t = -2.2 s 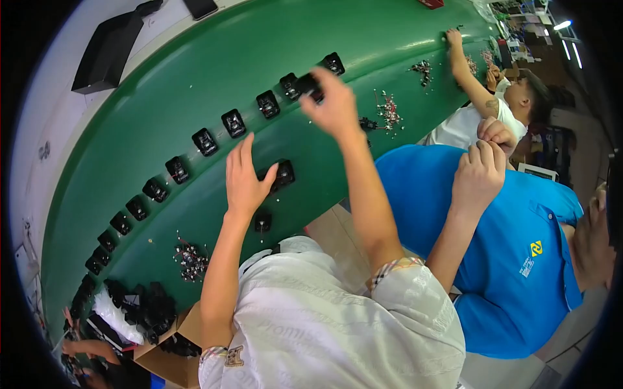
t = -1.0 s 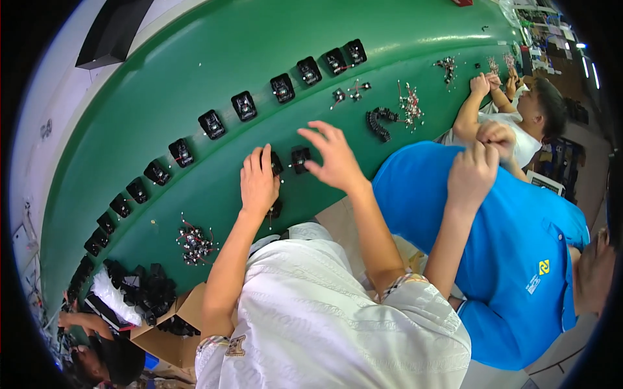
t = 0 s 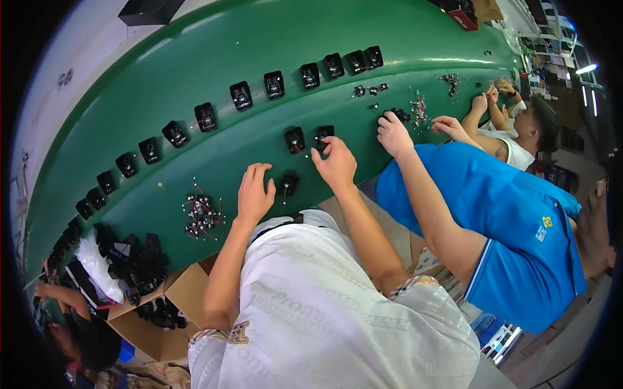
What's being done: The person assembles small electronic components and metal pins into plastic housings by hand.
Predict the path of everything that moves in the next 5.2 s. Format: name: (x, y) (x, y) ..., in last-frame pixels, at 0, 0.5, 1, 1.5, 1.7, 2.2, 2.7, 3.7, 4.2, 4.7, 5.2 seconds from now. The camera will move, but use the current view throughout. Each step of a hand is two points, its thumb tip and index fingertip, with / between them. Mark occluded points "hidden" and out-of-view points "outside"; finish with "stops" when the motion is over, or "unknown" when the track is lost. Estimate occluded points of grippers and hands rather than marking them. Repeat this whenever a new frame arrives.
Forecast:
black plastic housing: (295, 140) (295, 140) (285, 139) (277, 138) (273, 137) (272, 132) (276, 130) (402, 54) (396, 57) stops
black plastic housing: (325, 136) (315, 138) (298, 132) (290, 130) (288, 127) (287, 118) (291, 114) (411, 52) (405, 56) stops
left hand: (268, 181)/(267, 166) (264, 188)/(261, 176) (258, 187)/(256, 175) (260, 186)/(258, 174) (260, 187)/(258, 175) (252, 185)/(253, 173) (256, 179)/(256, 167) (259, 175)/(261, 164) (259, 171)/(263, 156) stops
right hand: (316, 149)/(326, 142) (307, 146)/(317, 144) (301, 143)/(308, 135) (285, 142)/(292, 132) (282, 138)/(288, 131) (278, 133)/(282, 125) (282, 130)/(286, 123) (403, 56)/(408, 55) (397, 61)/(401, 58) (413, 67)/(414, 62) (404, 66)/(410, 63)

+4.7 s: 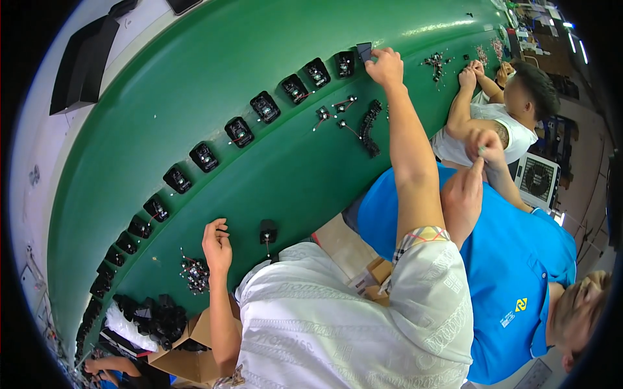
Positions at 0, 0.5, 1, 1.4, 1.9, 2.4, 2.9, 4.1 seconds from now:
black plastic housing: (365, 53) (361, 52) (378, 48) stops
black plastic housing: (268, 231) (268, 231) (268, 231) (268, 231) (286, 219) (409, 55) (400, 46) (352, 131)
left hand: (220, 239)/(224, 221) (223, 236)/(225, 219) (227, 232)/(229, 218) (247, 234)/(249, 223) (270, 231)/(273, 215) (248, 238)/(252, 229) (239, 239)/(242, 231) (183, 307)/(172, 305)
right hand: (370, 62)/(371, 52) (359, 63)/(366, 56) (378, 59)/(384, 49) (301, 155)/(301, 152) (283, 231)/(290, 206) (399, 57)/(420, 46) (395, 50)/(413, 38) (219, 237)/(208, 231)

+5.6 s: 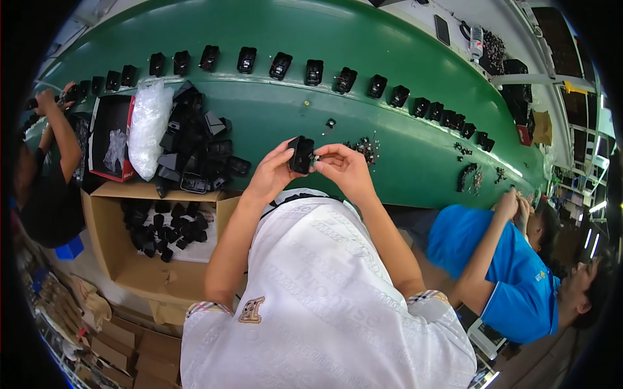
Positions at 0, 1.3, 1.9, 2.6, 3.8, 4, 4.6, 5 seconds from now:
black plastic housing: (301, 155) (320, 178) (329, 168) (405, 151) (415, 159) stops
black plastic housing: (238, 166) (238, 166) (238, 166) (238, 166) (283, 171) (303, 194) (314, 213) (316, 213)
small wired circuit component: (331, 124) (331, 124) (331, 124) (331, 124) (322, 145) (313, 185) (321, 222) (318, 225)
left hand: (289, 148)/(303, 136) (304, 156)/(326, 148) (315, 159)/(321, 137) (237, 159)/(238, 137) (268, 158)/(274, 153) (295, 170)/(299, 170) (300, 182)/(315, 189) (300, 169)/(325, 188)
right hand: (318, 164)/(316, 153) (324, 192)/(325, 186) (320, 193)/(326, 172) (391, 162)/(399, 154) (324, 148)/(323, 142) (320, 186)/(320, 179) (326, 224)/(325, 219) (325, 220)/(325, 216)

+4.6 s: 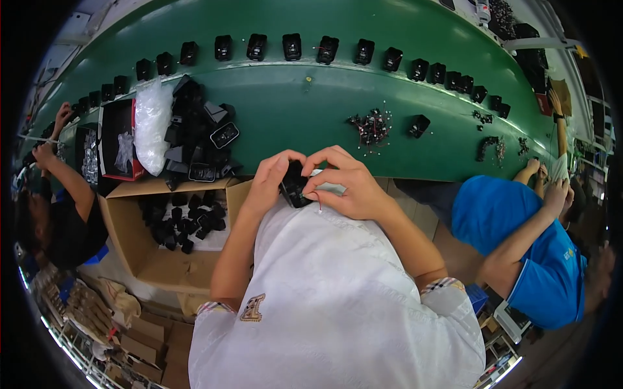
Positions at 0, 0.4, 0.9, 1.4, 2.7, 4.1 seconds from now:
black plastic housing: (295, 185) (296, 186) (303, 185) (290, 176) (450, 132) (446, 133)
left hand: (283, 157)/(304, 163) (281, 142)/(313, 160) (289, 140)/(318, 160) (274, 132)/(306, 149) (230, 144)/(225, 121) (235, 138)/(233, 123)
right hand: (314, 197)/(311, 191) (311, 192)/(309, 188) (308, 193)/(308, 185) (304, 184)/(309, 178) (433, 143)/(440, 136) (374, 143)/(384, 136)

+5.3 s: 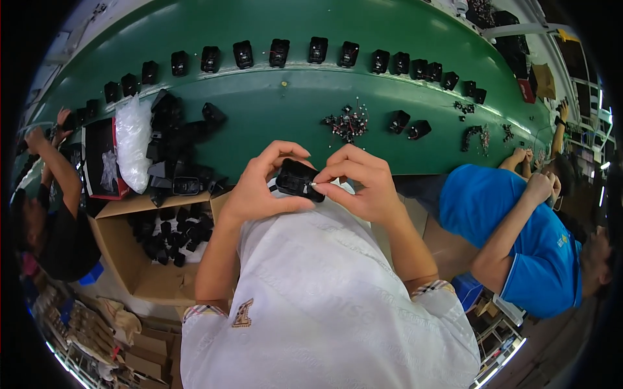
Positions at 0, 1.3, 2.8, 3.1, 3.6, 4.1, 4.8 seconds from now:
black plastic housing: (300, 181) (328, 170) hidden hidden (409, 152) stops
black plastic housing: (213, 114) (213, 114) (258, 121) (280, 131) (287, 132) (303, 153) (294, 165)
small wired circuit component: hidden hidden hidden (357, 100) (358, 112) (312, 157) (290, 166)
left hand: (310, 205)/(304, 152) (306, 140)/(312, 135) (264, 127)/(250, 107) (280, 138)/(268, 117) (286, 143)/(287, 112) (283, 156)/(311, 122) (261, 118)/(315, 159)
right hand: (320, 190)/(322, 179) (343, 180)/(324, 175) (353, 111)/(346, 107) (358, 108)/(353, 101) (362, 115)/(361, 113) (321, 166)/(319, 159) (315, 165)/(322, 158)

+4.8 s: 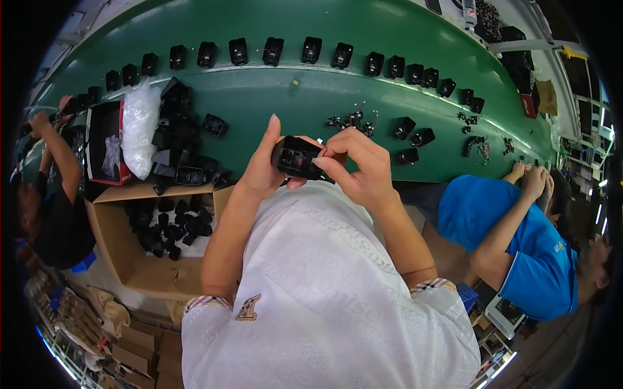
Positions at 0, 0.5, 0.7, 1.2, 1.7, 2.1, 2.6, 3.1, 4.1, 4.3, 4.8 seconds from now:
black plastic housing: (301, 159) (297, 171) (299, 177) (317, 155) (336, 160) (446, 151) (435, 150) stops
black plastic housing: (215, 124) (215, 124) (215, 124) (215, 124) (215, 124) (215, 126) (216, 127) (262, 128) (290, 130) (296, 129) (308, 135)
small wired circuit component: (296, 160) (298, 182) (294, 186) hidden hidden hidden hidden hidden hidden hidden hidden
left hand: (271, 114)/(319, 155) (295, 129)/(301, 175) (298, 136)/(317, 164) (298, 136)/(325, 159) (316, 142)/(310, 173) (226, 134)/(215, 105) (225, 133)/(221, 113) (263, 140)/(261, 114) (293, 145)/(287, 122) (298, 146)/(292, 123) (308, 156)/(306, 128)
right hand: (319, 160)/(326, 154) (311, 184)/(312, 176) (313, 193)/(309, 183) (321, 185)/(321, 169) (347, 179)/(345, 167) (434, 154)/(441, 150) (417, 150)/(423, 144) (363, 136)/(367, 132) (373, 129)/(375, 127) (371, 125)/(373, 122) (374, 134)/(376, 128)

